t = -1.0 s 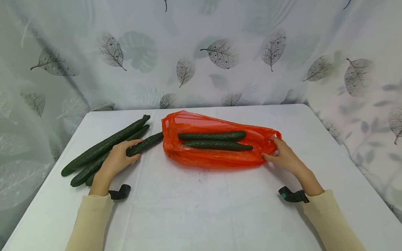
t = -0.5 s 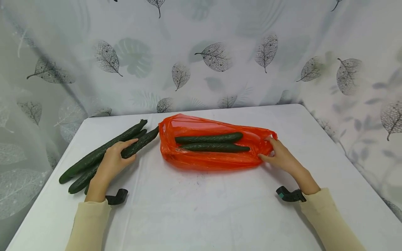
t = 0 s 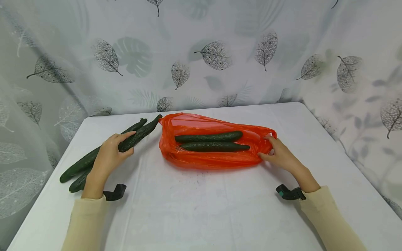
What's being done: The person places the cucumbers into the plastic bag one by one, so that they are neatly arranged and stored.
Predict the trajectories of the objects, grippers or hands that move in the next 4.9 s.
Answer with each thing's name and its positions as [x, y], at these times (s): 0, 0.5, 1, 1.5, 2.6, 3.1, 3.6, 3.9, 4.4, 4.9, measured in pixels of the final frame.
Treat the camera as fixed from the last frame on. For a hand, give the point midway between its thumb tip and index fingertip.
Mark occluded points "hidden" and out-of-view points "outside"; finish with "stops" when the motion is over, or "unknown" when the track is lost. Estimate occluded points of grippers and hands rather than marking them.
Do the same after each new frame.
dark green cucumber with narrow neck: [124, 146] [128, 139] [144, 128] [163, 117] [208, 104] [221, 108] [230, 116] [228, 121] [225, 131] [217, 139]
left hand: [135, 140] [137, 134] [150, 125] [167, 118] [200, 111] [213, 114] [222, 122] [223, 127] [223, 134] [219, 140]

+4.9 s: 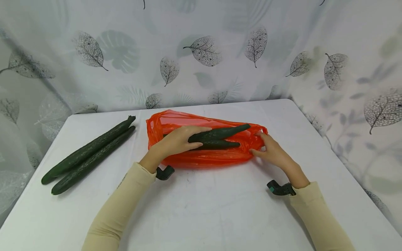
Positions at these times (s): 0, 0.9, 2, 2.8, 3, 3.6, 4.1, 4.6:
dark green cucumber with narrow neck: [207, 137] [204, 148] [205, 155] stops
left hand: [209, 138] [207, 149] [202, 155] [191, 154] [188, 153] [181, 150] [162, 146] [128, 142]

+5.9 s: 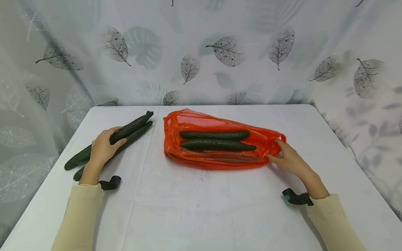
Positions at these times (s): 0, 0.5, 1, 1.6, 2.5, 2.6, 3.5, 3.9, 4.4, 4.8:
thick dark green cucumber: [110, 139] [112, 139] [114, 139] [113, 139] [123, 132] [124, 131] [150, 129] [161, 129] [176, 129] [187, 131]
left hand: [125, 133] [124, 134] [127, 134] [126, 135] [137, 128] [140, 127] [163, 129] [173, 131] [189, 131] [200, 132]

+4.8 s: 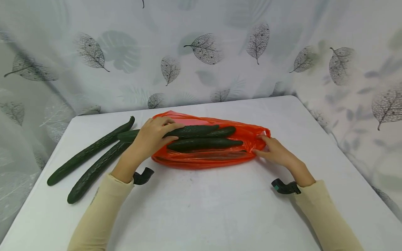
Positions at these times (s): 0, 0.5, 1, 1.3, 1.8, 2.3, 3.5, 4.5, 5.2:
thick dark green cucumber: [168, 133] [181, 133] [191, 134] [197, 134] [201, 134] [204, 134] stops
left hand: [182, 133] [194, 134] [203, 136] [207, 136] [208, 134] [211, 133] [201, 136] [176, 136] [147, 131]

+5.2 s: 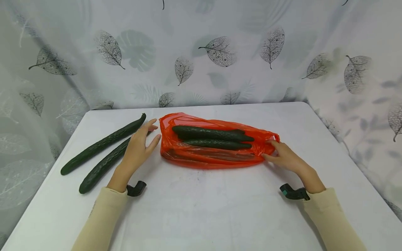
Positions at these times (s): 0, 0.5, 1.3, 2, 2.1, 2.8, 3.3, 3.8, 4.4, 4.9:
long, slightly curved dark green cucumber: [111, 157] [111, 157] [112, 155] [113, 153] [113, 151] [115, 139] [120, 134] [133, 126] [157, 119] [178, 117]
left hand: [160, 128] [147, 134] [130, 144] [129, 144] [129, 143] [131, 133] [137, 128] [149, 125] [171, 119] [192, 118]

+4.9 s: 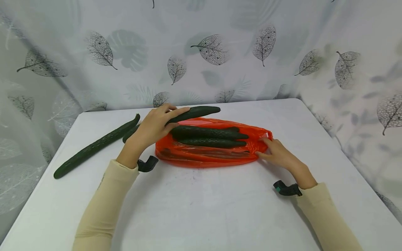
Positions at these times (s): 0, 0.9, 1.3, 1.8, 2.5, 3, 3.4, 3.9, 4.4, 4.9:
long, slightly curved dark green cucumber: [170, 116] [198, 112] [207, 113] [213, 122] [212, 133] [209, 142] stops
left hand: [185, 117] [208, 114] [214, 115] [222, 125] [223, 135] [218, 142] [217, 144] [214, 145] [197, 136] [185, 134]

